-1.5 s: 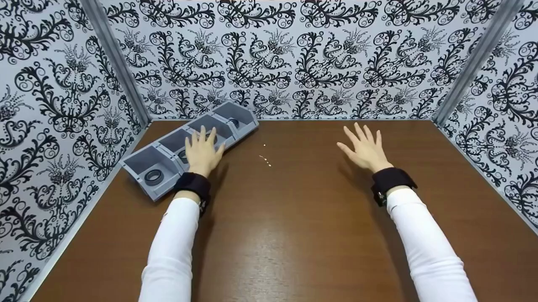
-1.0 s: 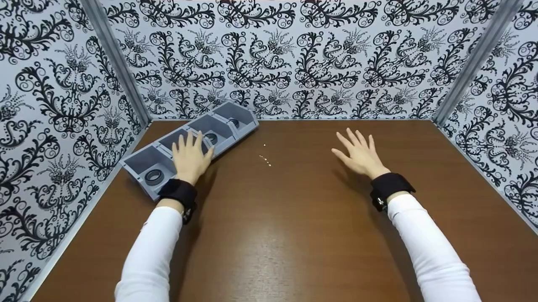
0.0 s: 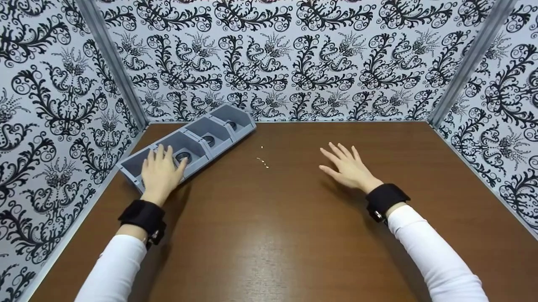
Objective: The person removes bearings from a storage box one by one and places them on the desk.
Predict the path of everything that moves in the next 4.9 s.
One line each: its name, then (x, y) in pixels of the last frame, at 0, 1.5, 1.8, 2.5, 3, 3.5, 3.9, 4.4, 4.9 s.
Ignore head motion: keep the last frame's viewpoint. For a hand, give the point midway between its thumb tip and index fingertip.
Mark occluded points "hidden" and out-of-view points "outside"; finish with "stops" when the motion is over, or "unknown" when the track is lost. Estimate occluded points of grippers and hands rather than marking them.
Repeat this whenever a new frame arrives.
left hand: (179, 155) (136, 183) (139, 186) (139, 186) (141, 188) stops

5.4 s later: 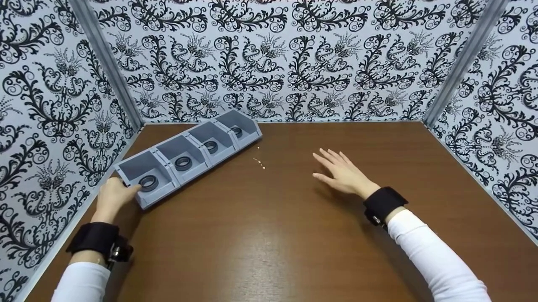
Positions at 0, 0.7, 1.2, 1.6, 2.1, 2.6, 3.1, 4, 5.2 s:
gray four-compartment storage box: (193, 155) (197, 157) (199, 158) (201, 159) (204, 162) (207, 164) (210, 165) (219, 167) (232, 172)
left hand: (136, 193) (137, 193) (138, 193) (139, 194) (140, 194) (142, 195) (145, 194) (151, 192) (161, 194)

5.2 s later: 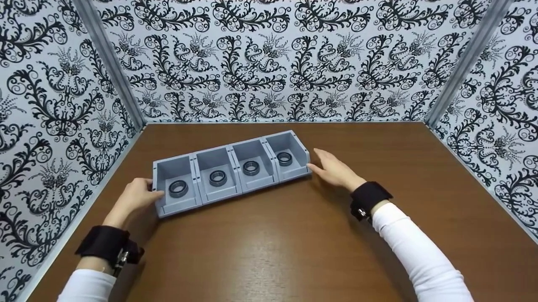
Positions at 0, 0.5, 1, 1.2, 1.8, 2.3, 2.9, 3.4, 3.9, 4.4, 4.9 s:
gray four-compartment storage box: (234, 172) (237, 173) (241, 175) (244, 175) (248, 177) (251, 177) (256, 175) (263, 174) (269, 174) (275, 174) (281, 174)
left hand: (163, 194) (167, 195) (170, 195) (172, 196) (176, 198) (178, 196) (184, 192) (192, 188) (199, 185) (204, 183) (210, 184)
right hand: (313, 158) (312, 159) (313, 159) (315, 161) (317, 163) (319, 166) (326, 168) (333, 170) (341, 171) (346, 172) (353, 174)

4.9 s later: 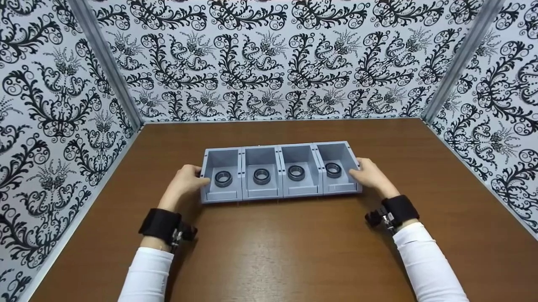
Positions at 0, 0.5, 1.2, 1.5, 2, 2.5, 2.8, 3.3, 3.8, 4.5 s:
left hand: (209, 182) (212, 181) (218, 179) stops
right hand: (351, 171) (355, 172) (362, 175) (363, 175) (363, 175) (363, 170) (366, 166) (361, 163) (354, 163) (343, 166)

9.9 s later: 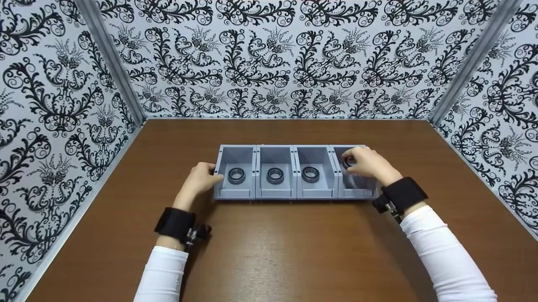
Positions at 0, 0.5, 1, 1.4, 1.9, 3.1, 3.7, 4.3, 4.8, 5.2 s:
black ring bearing: (351, 162) (352, 160) (352, 158) (353, 158) (354, 158) (359, 167) (362, 175) (366, 182) (368, 188) (368, 193)
right hand: (347, 166) (347, 164) (348, 163) (348, 162) (350, 163) (354, 170) (357, 177) (360, 185) (362, 191) (362, 196)

